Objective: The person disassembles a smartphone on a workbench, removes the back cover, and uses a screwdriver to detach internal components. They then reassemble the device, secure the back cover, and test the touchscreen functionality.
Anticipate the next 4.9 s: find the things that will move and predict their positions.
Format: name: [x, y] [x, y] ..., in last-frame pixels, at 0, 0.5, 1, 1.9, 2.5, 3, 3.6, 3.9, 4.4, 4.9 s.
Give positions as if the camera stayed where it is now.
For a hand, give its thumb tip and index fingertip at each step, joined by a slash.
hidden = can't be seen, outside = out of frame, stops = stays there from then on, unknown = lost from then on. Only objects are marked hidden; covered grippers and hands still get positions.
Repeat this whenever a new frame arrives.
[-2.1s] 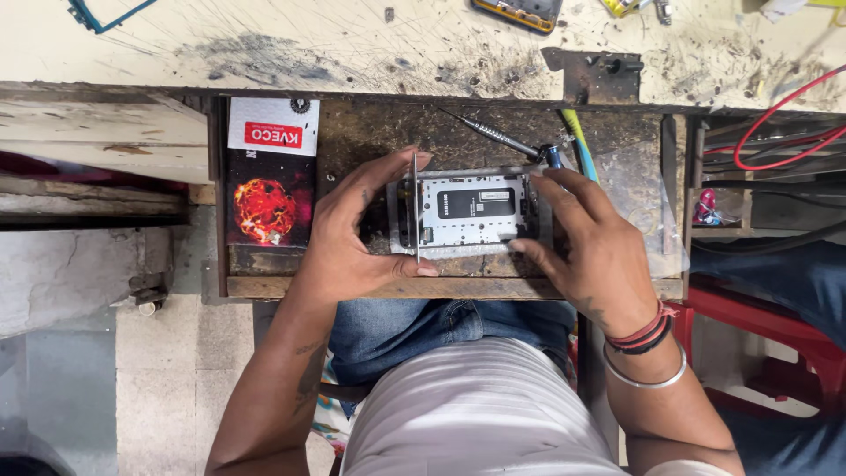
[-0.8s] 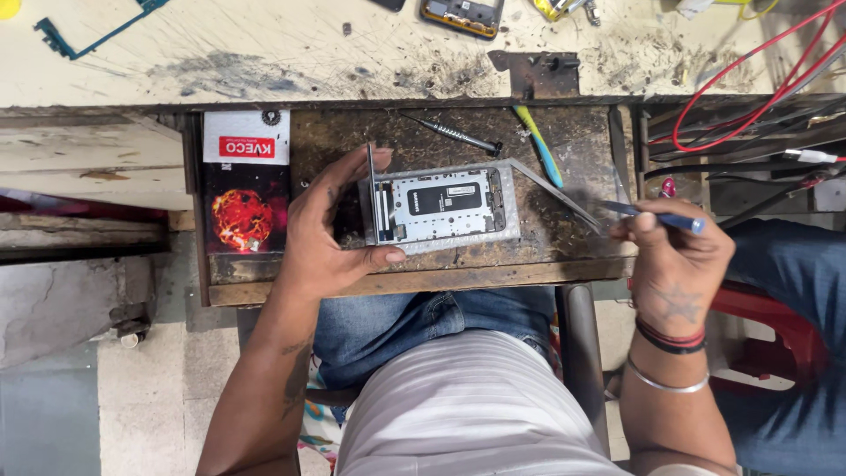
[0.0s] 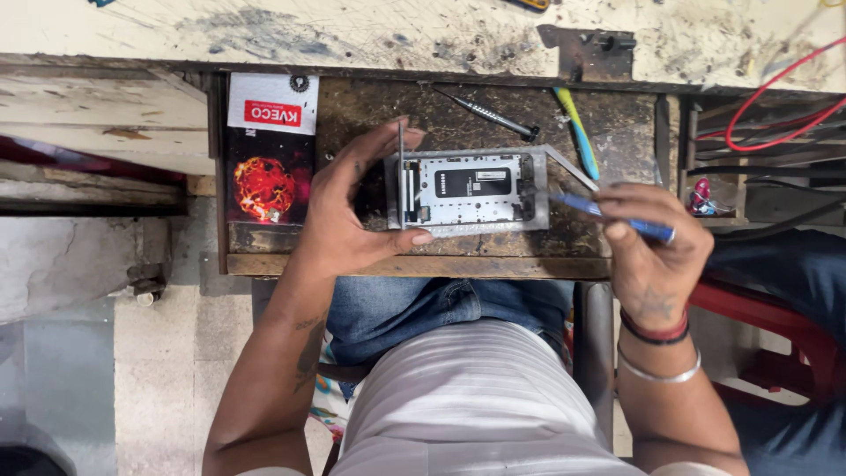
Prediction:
black phone display panel: [402, 177] [394, 151] [375, 178] [374, 189] [388, 194] [437, 198] [402, 183] [396, 179] [396, 176] [393, 165]
blue-handled screwdriver: [613, 217] [522, 86] [574, 136] [563, 160] [591, 198] [593, 213] [652, 198] [649, 185] [640, 196] [495, 112]
left hand: [435, 238]/[396, 119] [415, 196]/[395, 99] [404, 215]/[383, 138] [409, 234]/[386, 156] [412, 242]/[390, 146] [440, 250]/[421, 141] [428, 235]/[395, 134] [422, 231]/[390, 127] [409, 226]/[389, 122] [411, 217]/[382, 111]
right hand: [604, 224]/[607, 213] [516, 85]/[530, 76] [567, 128]/[582, 132] [576, 187]/[550, 128] [592, 208]/[585, 175] [582, 216]/[596, 184] [627, 208]/[616, 200] [601, 199]/[625, 189] [605, 183]/[604, 173] [466, 128]/[513, 70]

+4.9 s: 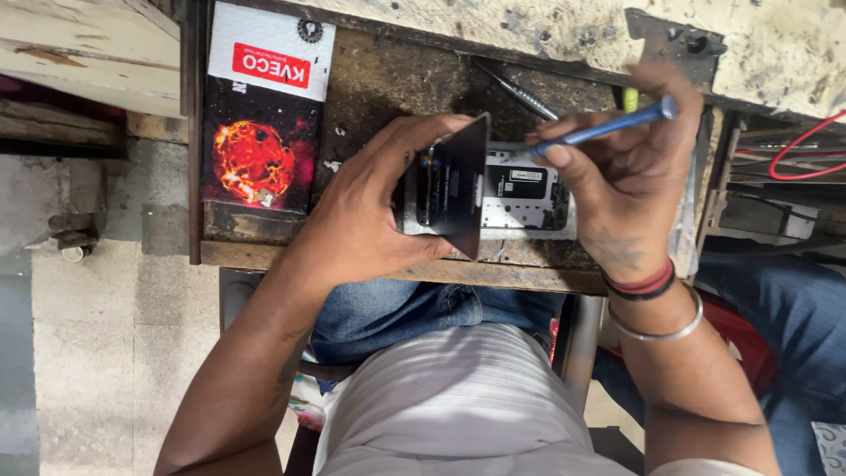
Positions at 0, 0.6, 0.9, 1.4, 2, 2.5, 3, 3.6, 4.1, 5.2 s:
black phone display panel: [453, 185] [448, 180] [448, 177] [450, 180] [432, 193] [378, 207] [365, 203] [428, 207] stops
blue-handled screwdriver: [588, 134] [545, 122] [540, 123] [518, 138] [520, 143] hidden hidden hidden [645, 233] [695, 247]
left hand: [462, 247]/[456, 116] [467, 244]/[456, 104] [466, 240]/[456, 104] [458, 246]/[453, 109] [446, 259]/[441, 127] [419, 263]/[426, 181] [411, 267]/[417, 169] [461, 274]/[452, 153] [455, 273]/[445, 148] [457, 272]/[448, 158]
right hand: [550, 148]/[630, 87] [515, 137]/[579, 90] [512, 133]/[557, 89] [503, 141]/[525, 96] [495, 140]/[521, 100] [475, 186]/[485, 139] [484, 197]/[501, 147] [499, 178]/[522, 127] [617, 238]/[703, 202] [652, 238]/[670, 216]

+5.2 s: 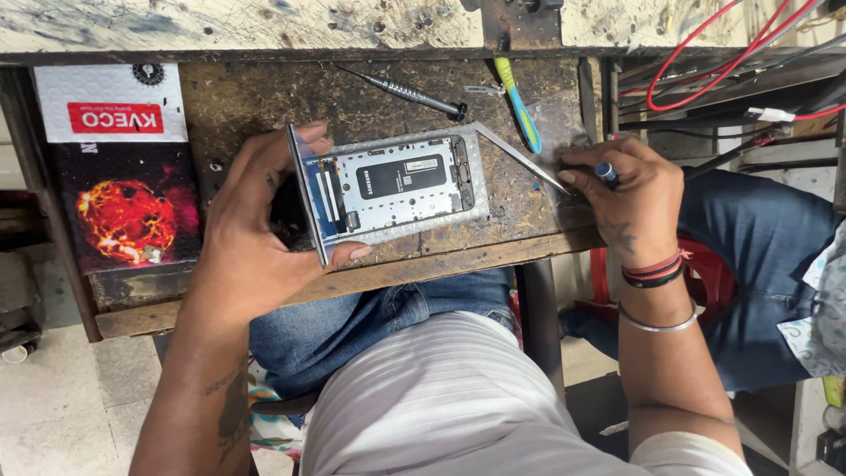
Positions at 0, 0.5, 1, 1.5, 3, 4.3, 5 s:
blue-handled screwdriver: [601, 173] [601, 175] [576, 197] [576, 189] [616, 192] [575, 168] [562, 176]
left hand: [367, 253]/[317, 138] [370, 257]/[314, 133] [373, 262]/[314, 141] [365, 256]/[307, 134] [368, 235]/[322, 122] [364, 230]/[309, 119] [360, 232]/[302, 117]
right hand: [563, 175]/[572, 149] [573, 167]/[580, 155] [595, 180]/[578, 159] [582, 186]/[576, 155] [586, 178]/[562, 186] [559, 163]/[569, 163] [555, 175]/[573, 170]

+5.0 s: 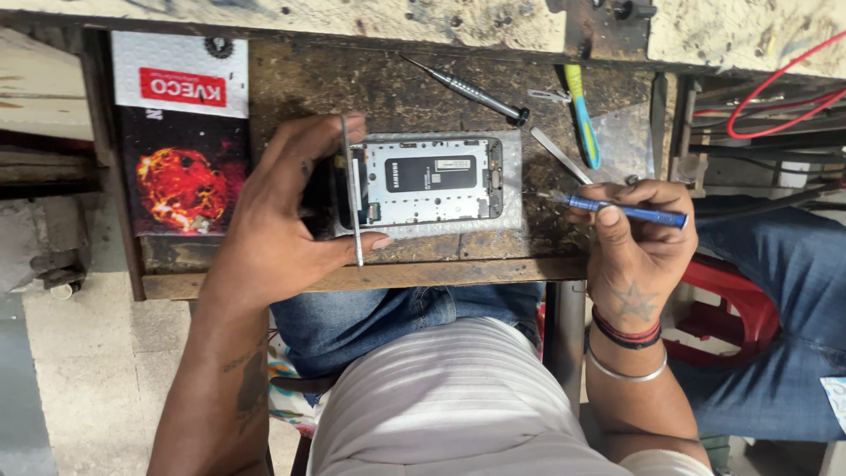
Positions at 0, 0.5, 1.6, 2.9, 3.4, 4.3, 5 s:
black phone display panel: [350, 189] [339, 211] [341, 215] [352, 217] [354, 219] stops
blue-handled screwdriver: [613, 209] [514, 186] [477, 133] [491, 124] stops
left hand: [391, 242]/[348, 121] [390, 253]/[343, 145] [382, 256]/[363, 147] [388, 259]/[374, 147] [389, 259]/[375, 149] [390, 263]/[379, 154] [388, 266]/[378, 157]
right hand: [605, 207]/[626, 203] [509, 191]/[531, 182] [484, 138]/[504, 128] [501, 127]/[517, 115] [497, 124]/[515, 111] stops

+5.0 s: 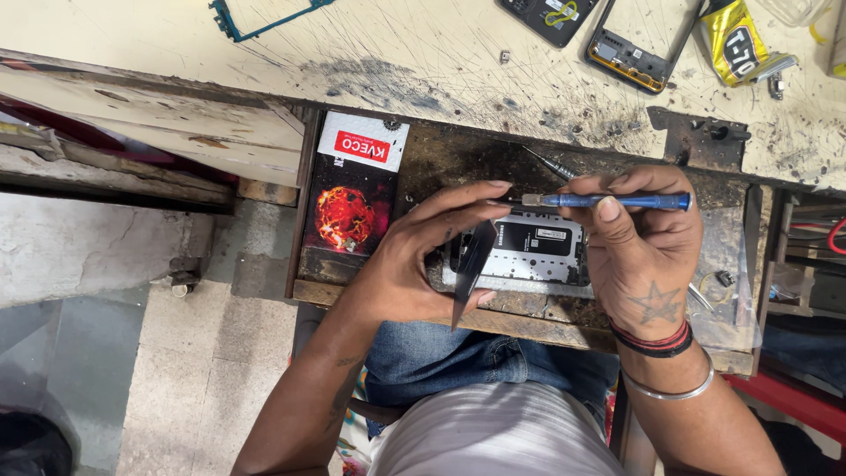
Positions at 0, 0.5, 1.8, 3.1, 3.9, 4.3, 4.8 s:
black phone display panel: [472, 262] [512, 255] [538, 239] [537, 242] [534, 247] stops
blue-handled screwdriver: [599, 201] [734, 212] [646, 263] [647, 267] [657, 284] [625, 330] [618, 345]
left hand: [489, 303]/[506, 212] [507, 315]/[522, 191] [559, 248]/[555, 235] [553, 249]/[549, 243] [509, 296]/[523, 201] [508, 292]/[522, 203] [511, 290]/[520, 201]
right hand: [604, 203]/[623, 192] [731, 214]/[747, 218] [641, 271]/[666, 265] [644, 271]/[669, 265] [678, 277]/[673, 251] [638, 322]/[627, 285] [629, 337]/[621, 298]

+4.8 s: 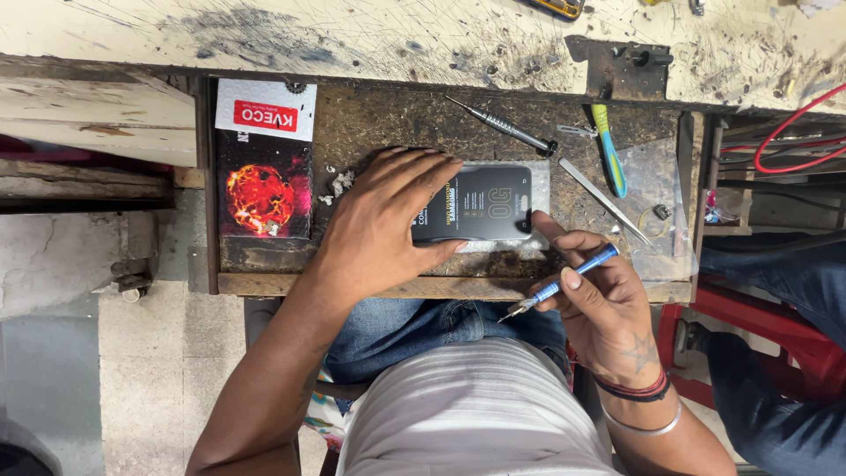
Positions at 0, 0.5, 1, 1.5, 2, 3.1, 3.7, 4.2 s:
black phone display panel: [471, 204] [469, 203] [469, 197] [412, 203] [423, 206] [418, 205] [382, 221] [371, 224]
blue-handled screwdriver: [560, 283] [572, 280] [623, 269] [611, 217] [546, 214] [506, 211] hidden hidden
left hand: [458, 245]/[454, 157] [455, 249]/[456, 158] [454, 250]/[448, 138] [430, 260]/[403, 137] [431, 262]/[399, 142] [413, 256]/[393, 144] [398, 256]/[386, 149] [400, 253]/[386, 158]
right hand: [569, 274]/[560, 239] [591, 264]/[571, 234] [637, 264]/[628, 232] [595, 213]/[670, 189] [539, 217]/[590, 186] [491, 212]/[509, 179] [469, 230]/[470, 202] [464, 239]/[449, 202]

